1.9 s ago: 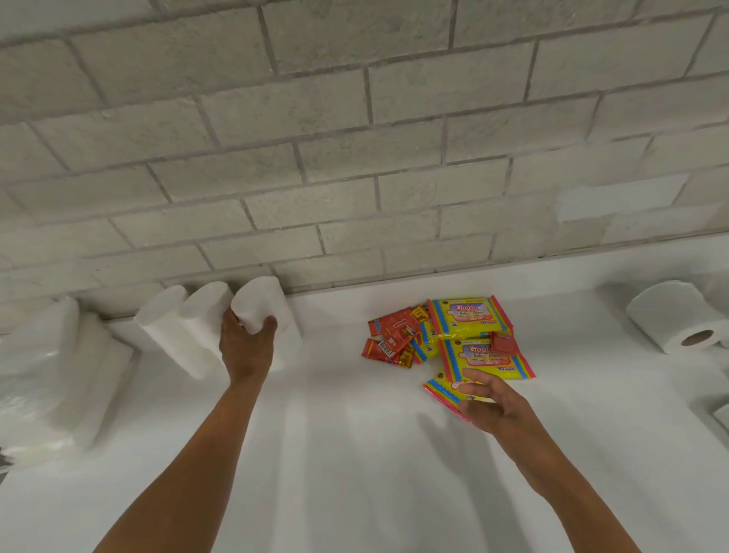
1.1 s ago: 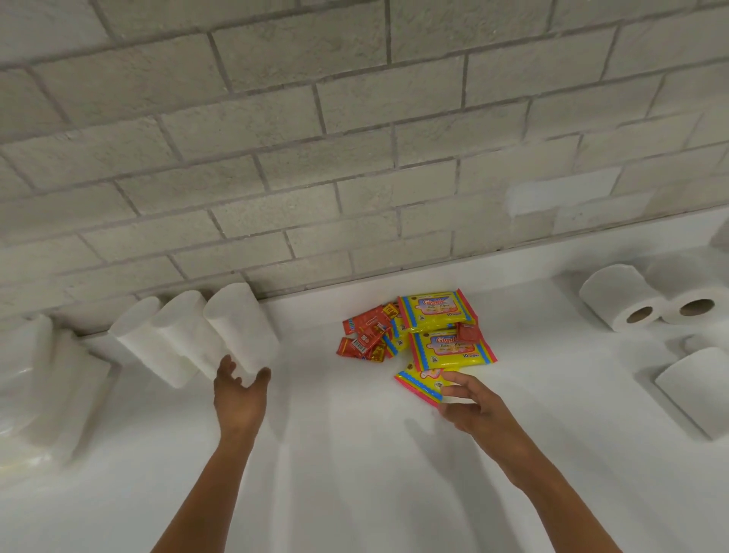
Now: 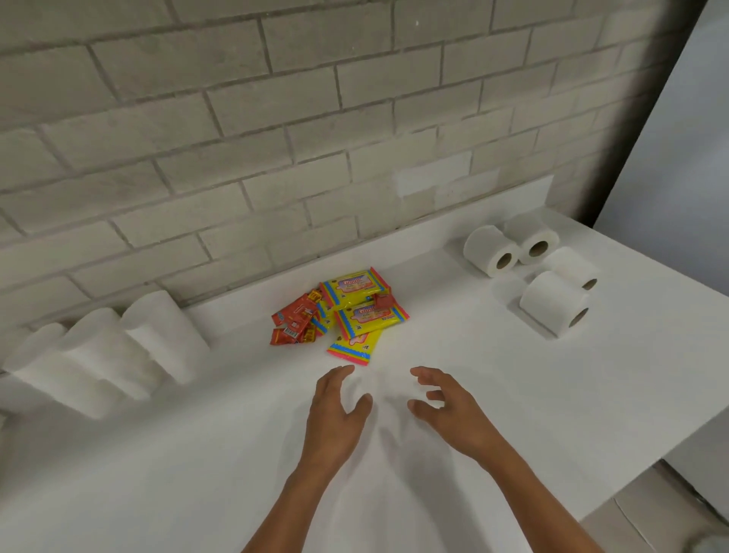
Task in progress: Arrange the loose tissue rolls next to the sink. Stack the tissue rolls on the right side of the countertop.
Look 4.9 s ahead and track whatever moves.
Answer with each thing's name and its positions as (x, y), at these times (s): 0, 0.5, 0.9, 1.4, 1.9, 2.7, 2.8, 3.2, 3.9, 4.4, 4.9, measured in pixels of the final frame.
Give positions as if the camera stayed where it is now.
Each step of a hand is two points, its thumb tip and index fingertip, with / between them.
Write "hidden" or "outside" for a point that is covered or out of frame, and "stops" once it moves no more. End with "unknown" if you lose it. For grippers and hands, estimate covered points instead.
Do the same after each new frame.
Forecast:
toilet paper roll: (572, 269) (572, 269) (572, 269) (572, 269) (572, 269) (567, 277) (566, 276) (596, 241) (609, 199) (567, 192) (571, 191)
left hand: (366, 392)/(351, 364) (412, 394)/(400, 364) (479, 375)/(465, 347) (513, 335)/(497, 311) (510, 289)/(496, 271) (545, 255)/(524, 243) (548, 254)/(527, 241) (585, 226)/(559, 211) (621, 196)/(578, 176) (579, 195)/(544, 178) (573, 189)/(541, 173)
right hand: (409, 402)/(413, 372) (466, 397)/(469, 368) (555, 363)/(550, 335) (601, 312)/(595, 293) (577, 254)/(579, 240) (565, 265)/(559, 248) (565, 266)/(558, 249) (598, 234)/(585, 210) (628, 212)/(621, 187) (626, 228)/(616, 219) (613, 233)/(605, 225)

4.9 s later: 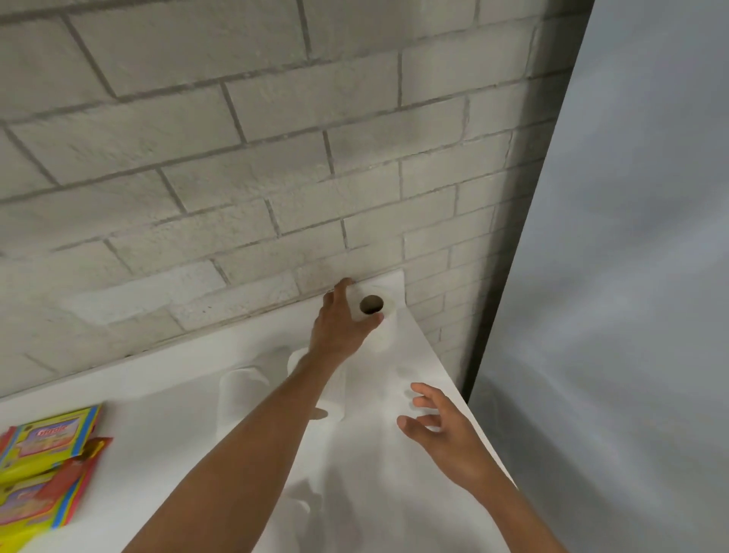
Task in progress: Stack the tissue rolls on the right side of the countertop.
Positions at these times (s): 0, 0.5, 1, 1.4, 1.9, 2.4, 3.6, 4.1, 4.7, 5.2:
toilet paper roll: (325, 390) (325, 390) (326, 386) (338, 384) (352, 340) (365, 288) stops
toilet paper roll: (243, 399) (243, 399) (243, 399) (243, 399) (243, 399) (246, 405) (244, 402) (270, 403) (308, 357) (312, 337)
left hand: (382, 314)/(349, 280) (323, 361)/(287, 328) (340, 405)/(289, 374) (355, 412)/(313, 360) (317, 412)/(276, 362) (254, 399)/(213, 372) (270, 422)/(225, 385) (299, 438)/(243, 378) (254, 473)/(213, 429) (257, 467)/(231, 427)
right hand: (399, 416)/(410, 385) (367, 401)/(378, 376) (373, 400)/(383, 383) (336, 391)/(346, 360) (334, 349)/(364, 305) (346, 302)/(376, 265) (312, 375)/(336, 334) (255, 430)/(282, 366) (290, 373)/(329, 332) (297, 355)/(340, 319)

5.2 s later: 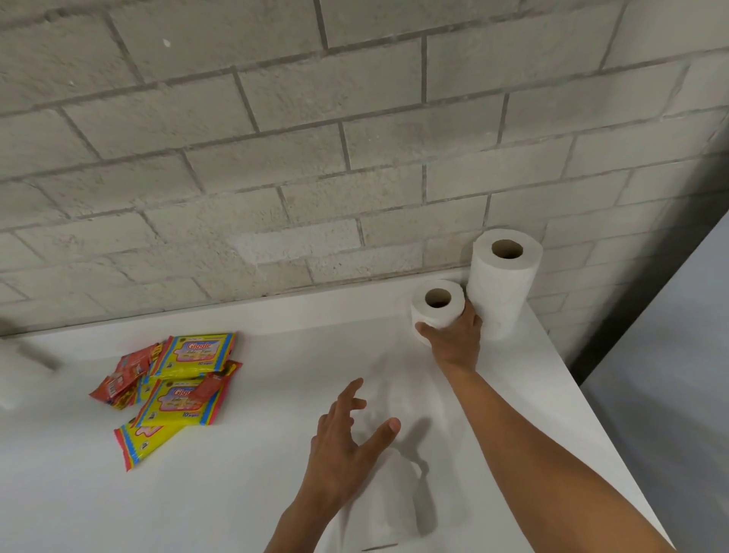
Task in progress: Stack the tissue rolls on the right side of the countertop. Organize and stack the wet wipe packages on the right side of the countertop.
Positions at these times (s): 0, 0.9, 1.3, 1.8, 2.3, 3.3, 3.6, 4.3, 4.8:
toilet paper roll: (439, 310) (436, 329) (436, 329) (436, 329) (436, 329) (436, 329) (433, 324) stops
toilet paper roll: (382, 504) (373, 488) (383, 458) (425, 420) (433, 299) (442, 276) stops
left hand: (396, 418)/(365, 376) (400, 491)/(326, 440) (404, 473)/(347, 423) (437, 435)/(390, 384) (401, 412)/(379, 372) (372, 444)/(356, 404) (345, 442)/(341, 419) (191, 401)/(198, 390) (153, 394)/(160, 384)
right hand: (417, 325)/(464, 298) (446, 408)/(460, 386) (450, 431)/(445, 414) (434, 432)/(417, 405) (416, 308)/(449, 277) (413, 291)/(472, 265) (412, 331)/(466, 314) (245, 372)/(250, 370) (208, 359)/(210, 375)

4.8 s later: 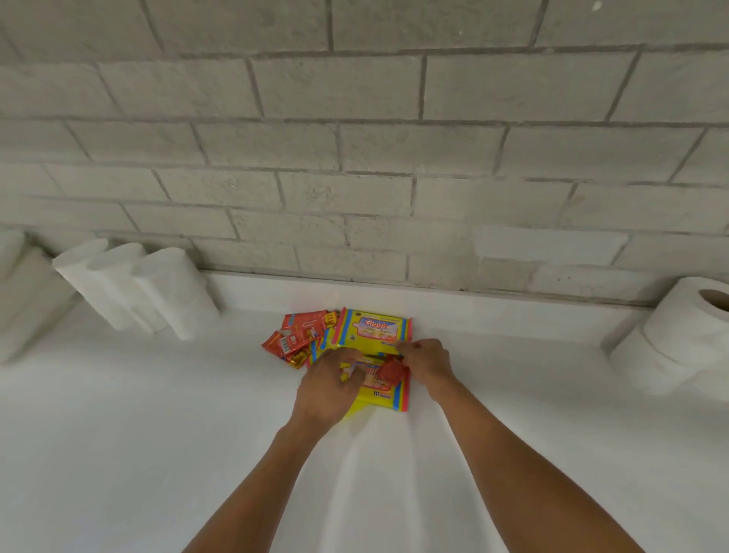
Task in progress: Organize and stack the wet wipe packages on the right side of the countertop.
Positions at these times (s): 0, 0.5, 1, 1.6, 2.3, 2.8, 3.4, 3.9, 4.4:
yellow wet wipes pack: (375, 331) (382, 321) (461, 394) (579, 388) (571, 371) (573, 380) stops
yellow wet wipes pack: (376, 385) (376, 385) (376, 385) (376, 385) (376, 385) (376, 385) (378, 381) (365, 398) (414, 422)
left hand: (362, 365)/(364, 356) (364, 363)/(366, 352) (436, 390)/(442, 368) (565, 384)/(568, 378) (556, 362)/(549, 352) (495, 377)/(494, 362) (375, 389)/(377, 355) (368, 399)/(354, 381) (392, 399)/(394, 393)
right hand: (397, 341)/(399, 358) (408, 331)/(409, 337) (496, 362)/(489, 363) (655, 424)/(650, 407) (663, 429)/(654, 415) (592, 425)/(585, 409) (486, 418)/(483, 403) (455, 431)/(454, 418) (445, 434)/(445, 423)

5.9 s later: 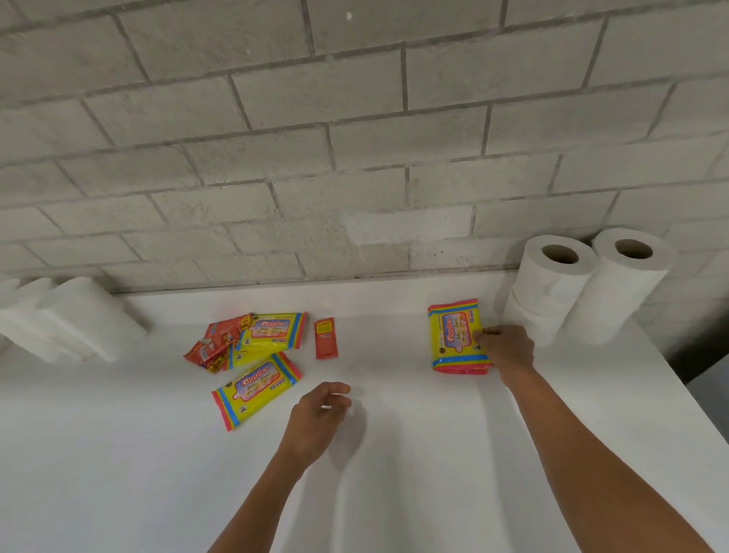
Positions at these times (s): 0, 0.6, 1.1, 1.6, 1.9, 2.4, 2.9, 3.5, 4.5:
yellow wet wipes pack: (458, 334) (442, 337) (433, 360) (433, 360) (433, 360) (433, 360) (433, 360) hidden hidden
yellow wet wipes pack: (257, 389) (262, 385) (271, 399) (355, 389) (404, 377) (452, 326) (458, 330) stops
yellow wet wipes pack: (272, 330) (272, 330) (272, 330) (272, 330) (272, 330) (272, 330) (272, 330) (277, 331) (275, 353)
left hand: (339, 405)/(350, 394) (270, 384)/(259, 362) (276, 395)/(261, 389) (340, 393)/(342, 376) (373, 387)/(377, 370) (339, 396)/(344, 389) (309, 386)/(316, 380) (266, 337)/(269, 317) (279, 360)/(269, 329)
right hand: (476, 335)/(479, 334) (466, 335)/(477, 327) (362, 409)/(366, 391) (365, 397)/(371, 378) (416, 381)/(413, 369) (461, 325)/(456, 322) (472, 325)/(467, 326) (463, 325)/(475, 317) (418, 388)/(422, 373)

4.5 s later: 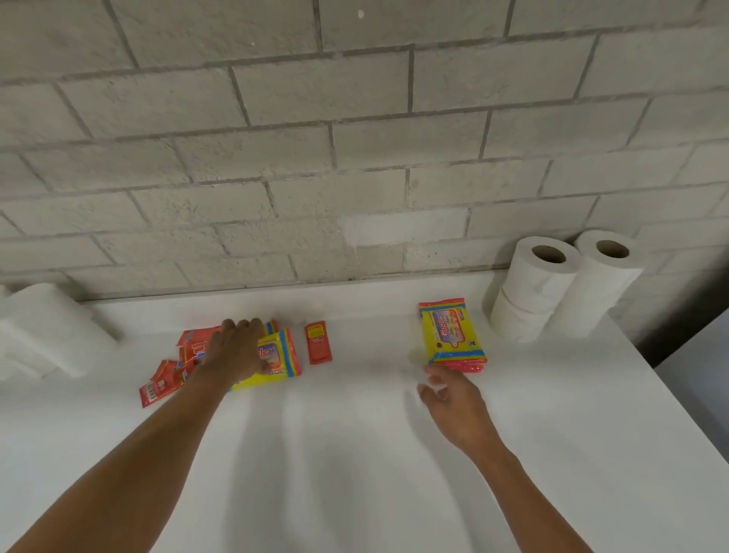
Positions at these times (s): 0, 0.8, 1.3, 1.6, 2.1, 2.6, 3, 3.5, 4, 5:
yellow wet wipes pack: (264, 359) (365, 394) (391, 376) (409, 353) (398, 359) (391, 358) (396, 348) (397, 341) stops
yellow wet wipes pack: (265, 330) (265, 330) (265, 330) (265, 330) (265, 330) (265, 330) (265, 330) (247, 343) (244, 347) (307, 368)
left hand: (271, 367)/(258, 334) (350, 387)/(352, 376) (373, 395)/(359, 374) (379, 402)/(370, 385) (369, 405)/(364, 392) (353, 411)/(354, 400) (315, 390)/(317, 379) (246, 357)/(243, 332) (255, 363)/(241, 326) (308, 354)/(304, 351)
right hand: (419, 388)/(422, 373) (380, 409)/(372, 396) (404, 390)/(400, 376) (419, 366)/(416, 353) (410, 364)/(407, 367) (394, 388)/(398, 357) (404, 384)/(406, 355) (409, 376)/(407, 342) (393, 398)/(389, 368) (341, 371)/(341, 354)

